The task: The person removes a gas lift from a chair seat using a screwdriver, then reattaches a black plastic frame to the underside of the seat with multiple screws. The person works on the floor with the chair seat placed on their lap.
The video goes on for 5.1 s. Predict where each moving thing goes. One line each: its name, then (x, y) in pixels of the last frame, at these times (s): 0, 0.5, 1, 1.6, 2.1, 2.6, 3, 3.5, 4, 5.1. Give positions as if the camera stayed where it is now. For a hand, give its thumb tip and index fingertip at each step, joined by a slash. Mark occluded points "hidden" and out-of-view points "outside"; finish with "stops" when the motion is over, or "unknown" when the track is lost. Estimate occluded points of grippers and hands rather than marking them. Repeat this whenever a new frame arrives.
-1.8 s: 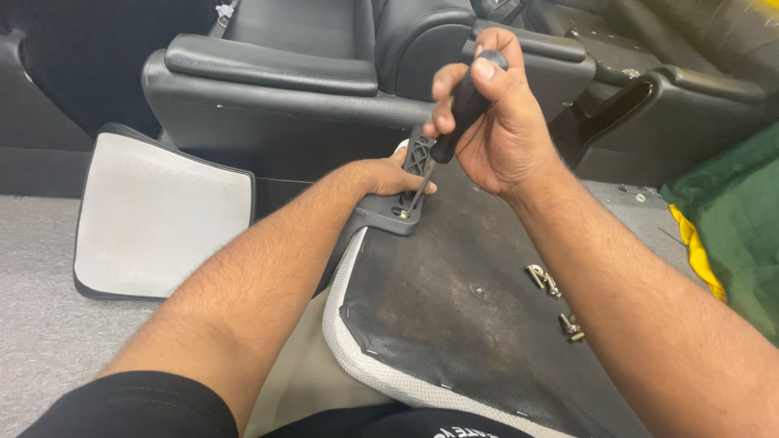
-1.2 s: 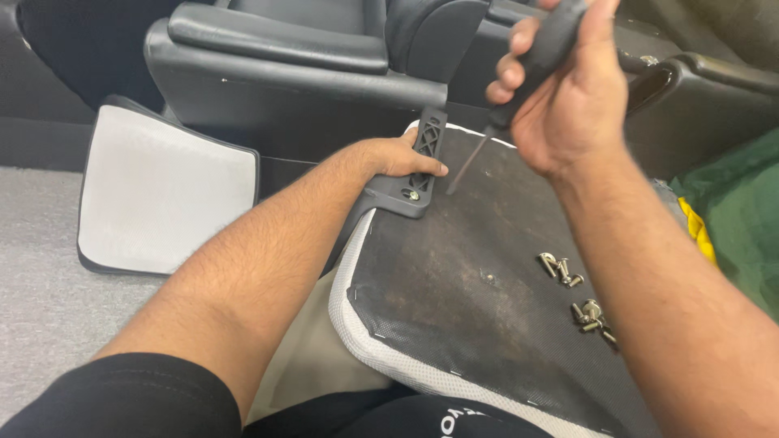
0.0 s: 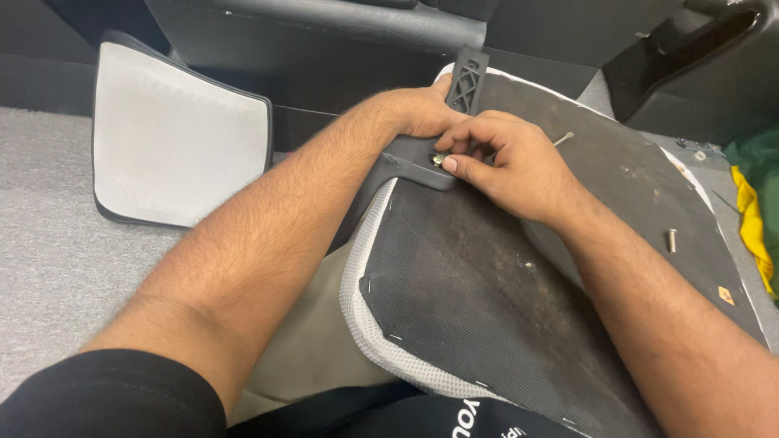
black-handled screwdriver: (531, 168) (531, 168) (531, 168) (531, 168) (531, 168) (531, 168) (531, 168) (531, 168) (531, 168) (525, 27)
left hand: (485, 132)/(446, 70) (479, 131)/(451, 71) (479, 133)/(448, 68) (480, 132)/(442, 64) (482, 131)/(442, 61) (483, 129)/(442, 60) (481, 134)/(441, 61) (484, 129)/(443, 63) (479, 135)/(441, 65) (468, 128)/(440, 72)
right hand: (450, 165)/(445, 150) (490, 159)/(488, 164) (466, 171)/(464, 157) (447, 185)/(443, 169) (436, 169)/(446, 171) (437, 171)/(432, 163) (432, 170)/(436, 169) (431, 171)/(437, 170) (429, 167)/(444, 166) outside

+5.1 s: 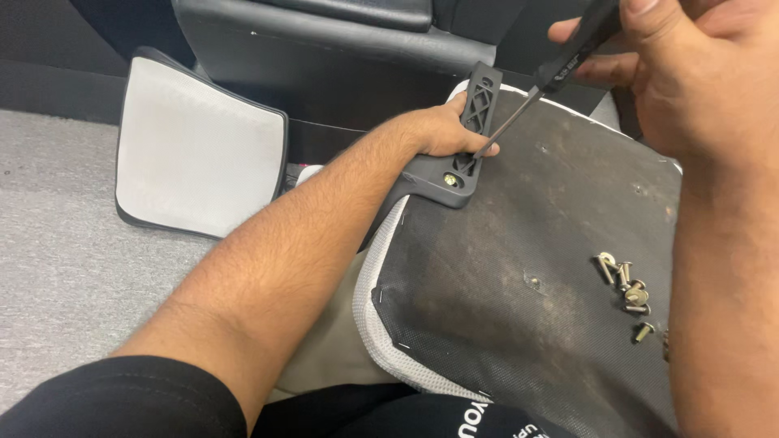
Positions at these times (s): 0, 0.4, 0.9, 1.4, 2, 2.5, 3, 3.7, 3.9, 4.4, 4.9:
black-handled screwdriver: (564, 63) (522, 77) (517, 81) (521, 75) (519, 91) (516, 93) (525, 88) (532, 88) (556, 92) (574, 90) (550, 99)
brass-colored screw: (450, 180) (447, 179) (448, 179) (449, 181) (451, 184) (449, 186) (449, 187) (452, 188) (450, 189) (449, 190) (459, 195)
left hand: (493, 152)/(466, 95) (494, 152)/(472, 98) (497, 151)/(475, 100) (498, 152)/(477, 102) (499, 156)/(476, 100) (499, 159)/(479, 100) (500, 160)/(481, 101) (501, 162)/(478, 103) stops
right hand: (619, 2)/outside (562, 6)/outside (541, 16)/outside outside outside outside (648, 7)/outside (631, 1)/outside outside (637, 1)/outside (581, 26)/outside

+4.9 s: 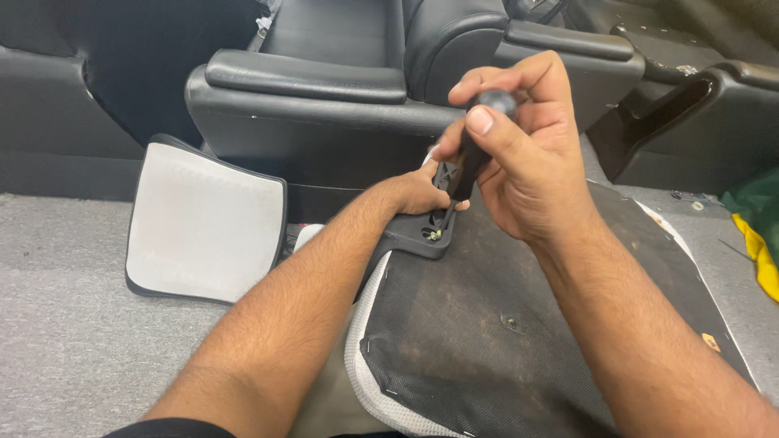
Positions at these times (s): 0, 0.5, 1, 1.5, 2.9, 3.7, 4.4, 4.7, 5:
black-handled screwdriver: (469, 165) (462, 171) (501, 142) (498, 145) (484, 165) (489, 164) (514, 170) (512, 170) (501, 169)
right hand: (487, 108)/(499, 78) (473, 130)/(487, 92) (560, 69)/(546, 70) (577, 80)/(549, 90) (529, 117)/(535, 85) (551, 113)/(535, 102) (623, 97)/(563, 135) (621, 95)/(555, 128) (592, 114)/(543, 119)

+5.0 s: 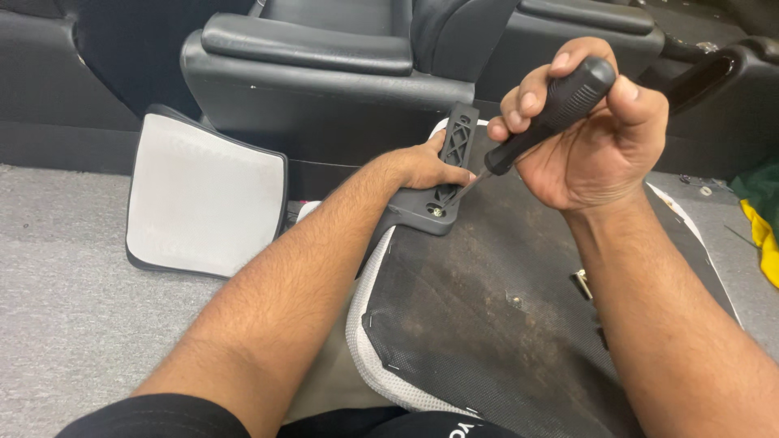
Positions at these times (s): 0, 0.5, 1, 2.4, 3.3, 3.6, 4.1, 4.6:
black-handled screwdriver: (516, 144) (520, 145) (509, 143) (514, 136) (503, 145) (501, 149) (492, 133) (489, 139)
right hand: (623, 83)/(567, 88) (645, 67)/(557, 109) (641, 65)/(556, 84) (600, 67)/(570, 83) (597, 82)/(552, 67) (597, 100)/(551, 84) (581, 67)/(531, 58) (574, 75)/(528, 61)

